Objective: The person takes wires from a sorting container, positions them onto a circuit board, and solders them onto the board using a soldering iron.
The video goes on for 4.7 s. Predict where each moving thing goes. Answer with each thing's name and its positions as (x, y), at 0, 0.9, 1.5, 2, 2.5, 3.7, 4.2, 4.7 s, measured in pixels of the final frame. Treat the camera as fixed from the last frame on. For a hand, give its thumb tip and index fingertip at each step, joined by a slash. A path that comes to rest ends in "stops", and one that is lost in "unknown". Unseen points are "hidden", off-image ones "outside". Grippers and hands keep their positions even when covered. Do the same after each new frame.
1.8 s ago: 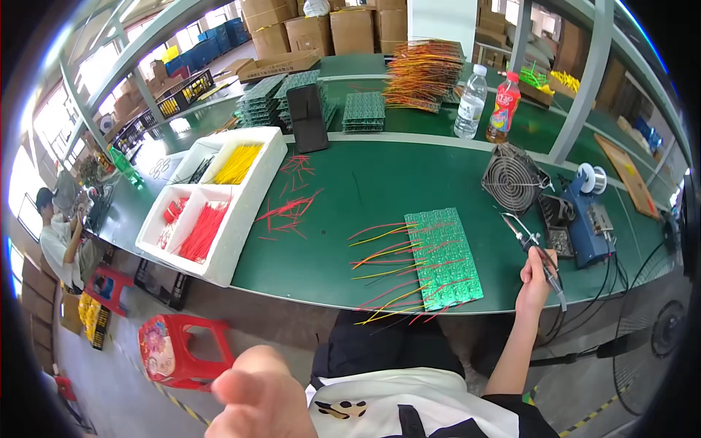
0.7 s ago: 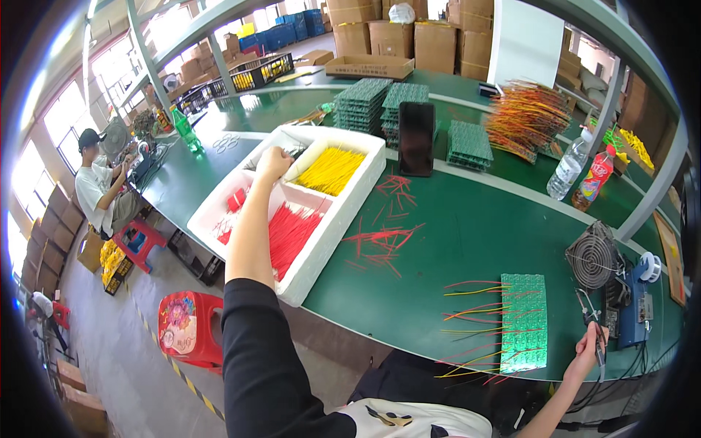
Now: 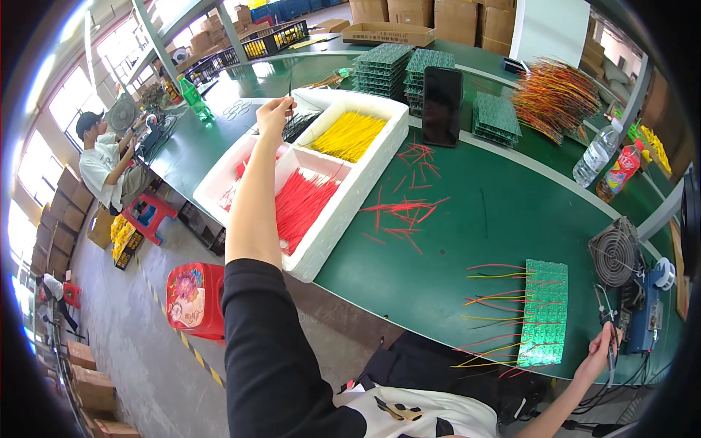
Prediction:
bunch of black wires: (290, 94) (282, 96) (319, 42) (440, 222) (469, 272) hidden (494, 373) (516, 240)
left hand: (290, 99)/(291, 101) (286, 96)/(287, 97) (317, 45)/(325, 56) (443, 227)/(436, 249) (468, 265)/(468, 272) (501, 364)/(525, 355) (510, 346)/(523, 340) (524, 254)/(518, 252)
right hand: (610, 324)/(606, 332) (611, 324)/(607, 333) (609, 321)/(605, 329) (609, 323)/(605, 332) (610, 326)/(608, 333) (611, 324)/(610, 329) (615, 330)/(613, 332) (610, 316)/(611, 319)

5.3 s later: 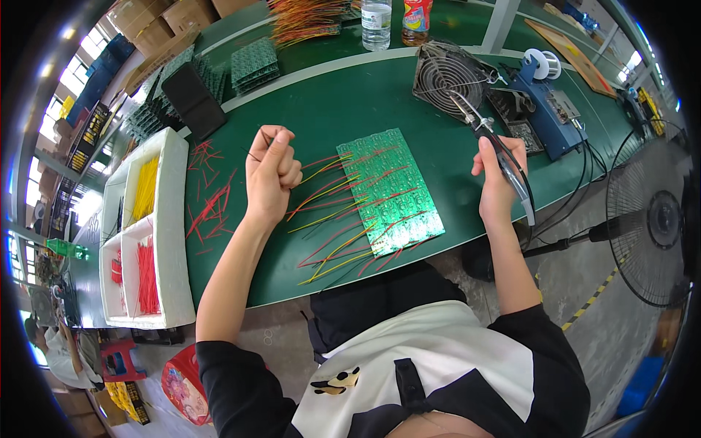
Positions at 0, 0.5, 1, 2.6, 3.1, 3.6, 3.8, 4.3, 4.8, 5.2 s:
soldering iron: (495, 147) (491, 166) (447, 168) (438, 180) (437, 180) (437, 180) (436, 180) (489, 162) (506, 166) (498, 166)
bunch of black wires: (269, 138) (264, 150) (316, 161) (332, 168) (332, 169) (332, 169) (331, 169) (331, 167) (277, 163) (292, 168)
left hand: (283, 134)/(292, 138) (279, 133)/(290, 139) (324, 160)/(315, 154) (336, 170)/(329, 162) (336, 168)/(329, 163) (336, 169)/(329, 162) (337, 169)/(329, 162) (336, 167)/(329, 161) (300, 157)/(299, 164) (318, 170)/(318, 167)
right hand: (480, 139)/(489, 141) (481, 161)/(488, 161) (431, 162)/(441, 160) (423, 177)/(437, 180) (422, 178)/(437, 180) (422, 175)/(436, 179) (422, 176)/(436, 180) (480, 157)/(487, 163) (503, 160)/(503, 169) (492, 158)/(496, 164)

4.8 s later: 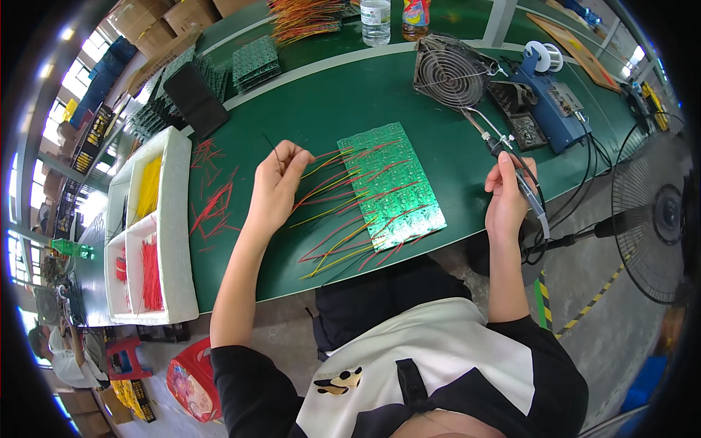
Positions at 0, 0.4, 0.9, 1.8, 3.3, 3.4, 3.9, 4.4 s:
soldering iron: (508, 160) (501, 159) (495, 160) (450, 192) (501, 159) stops
green circuit board with wires: (391, 184) (391, 184) (391, 184) (391, 184) (391, 184) (391, 184) (393, 185) (390, 165)
bunch of black wires: (278, 159) (293, 163) (311, 171) (340, 181) (342, 179) (346, 175) hidden hidden
left hand: (301, 152)/(300, 160) (319, 164)/(319, 162) (333, 167)/(327, 173) (354, 176)/(350, 176) (351, 176)/(349, 177) (341, 173)/(340, 172) (367, 216)/(366, 214) (373, 200)/(372, 198)
right hand: (505, 154)/(506, 162) (495, 152)/(499, 158) (486, 154)/(493, 158) (437, 189)/(453, 192) (497, 153)/(500, 161) (500, 153)/(502, 159) stops

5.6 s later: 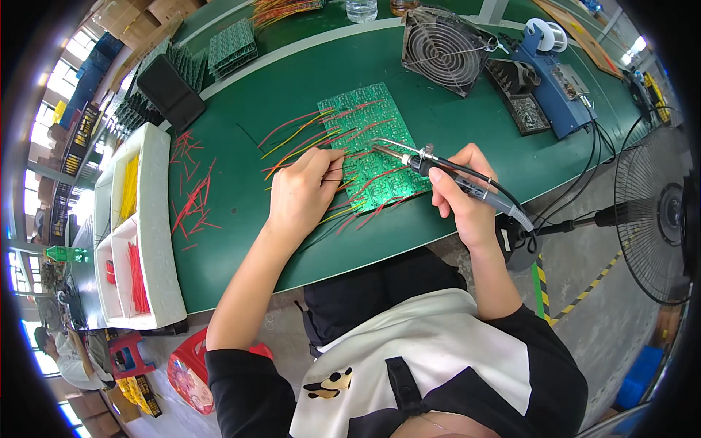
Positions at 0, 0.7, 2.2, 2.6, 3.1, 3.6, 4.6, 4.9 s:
soldering iron: (449, 176) (452, 176) (510, 144) (507, 143) (498, 149) (490, 172) (463, 195) (460, 196)
bunch of black wires: (342, 164) hidden hidden hidden (339, 173) (339, 172) (357, 170) (357, 170)
right hand: (432, 170)/(449, 175) (436, 171)/(453, 175) (505, 139)/(507, 145) (501, 138)/(504, 144) (490, 144)/(498, 149) (479, 163)/(488, 168) (448, 190)/(467, 195) (446, 193)/(464, 196)

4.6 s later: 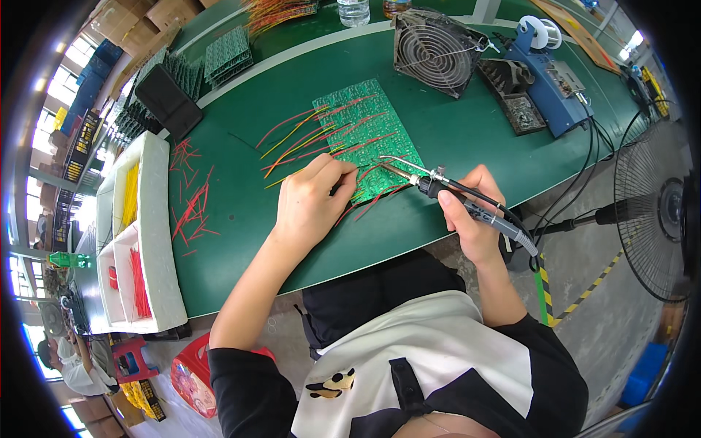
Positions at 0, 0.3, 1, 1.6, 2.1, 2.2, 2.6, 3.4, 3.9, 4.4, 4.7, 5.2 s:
soldering iron: (456, 197) (453, 198) (465, 188) (508, 159) (495, 164) (497, 163) (501, 162) (479, 182) (465, 194) (462, 197) (460, 199) (483, 185)
green circuit board with wires: (367, 140) (367, 140) (367, 140) (367, 140) (370, 137) (369, 133) (366, 125) stops
bunch of black wires: (350, 175) (351, 175) (353, 173) (295, 163) (319, 169) (325, 171) (341, 175) (352, 180) (358, 181) stops
left hand: (351, 174)/(349, 172) (350, 175)/(351, 171) (349, 174)/(350, 171) (289, 170)/(292, 164) (357, 215)/(373, 199) (358, 204)/(372, 194) (348, 189)/(363, 173) (348, 185)/(353, 174) stops
right hand: (441, 193)/(460, 198) (439, 196)/(457, 199) (456, 183)/(469, 189) (501, 154)/(508, 161) (486, 157)/(498, 160) (485, 159)/(500, 162) (489, 157)/(502, 161) (470, 178)/(483, 183) (457, 188)/(470, 194) (452, 190)/(466, 197) (450, 191)/(465, 199) (481, 177)/(488, 183)

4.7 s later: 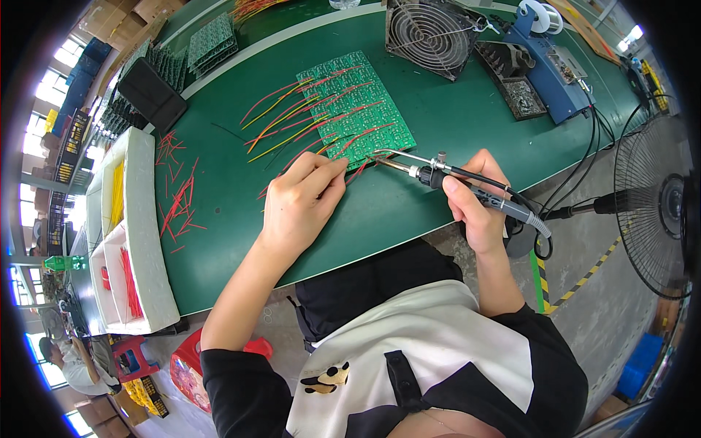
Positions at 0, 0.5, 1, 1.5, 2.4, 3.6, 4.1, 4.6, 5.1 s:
soldering iron: (458, 186) (482, 172) (510, 142) (511, 139) (512, 135) (510, 133) (509, 132) (513, 134) (518, 137)
green circuit board with wires: (355, 109) (355, 109) (353, 111) (358, 157) (372, 147) stops
left hand: (337, 174)/(343, 163) (337, 172)/(342, 162) (344, 177)/(338, 162) (356, 241)/(344, 223) (58, 183)/(58, 179) (97, 186)/(100, 181) (97, 186)/(97, 183) (95, 188)/(95, 185) (83, 188)/(83, 186)
right hand: (447, 178)/(463, 186) (480, 163)/(488, 170) (512, 134)/(515, 145) (510, 133)/(513, 145) (513, 131)/(515, 141) (510, 128)/(513, 139) (510, 126)/(512, 137) unknown

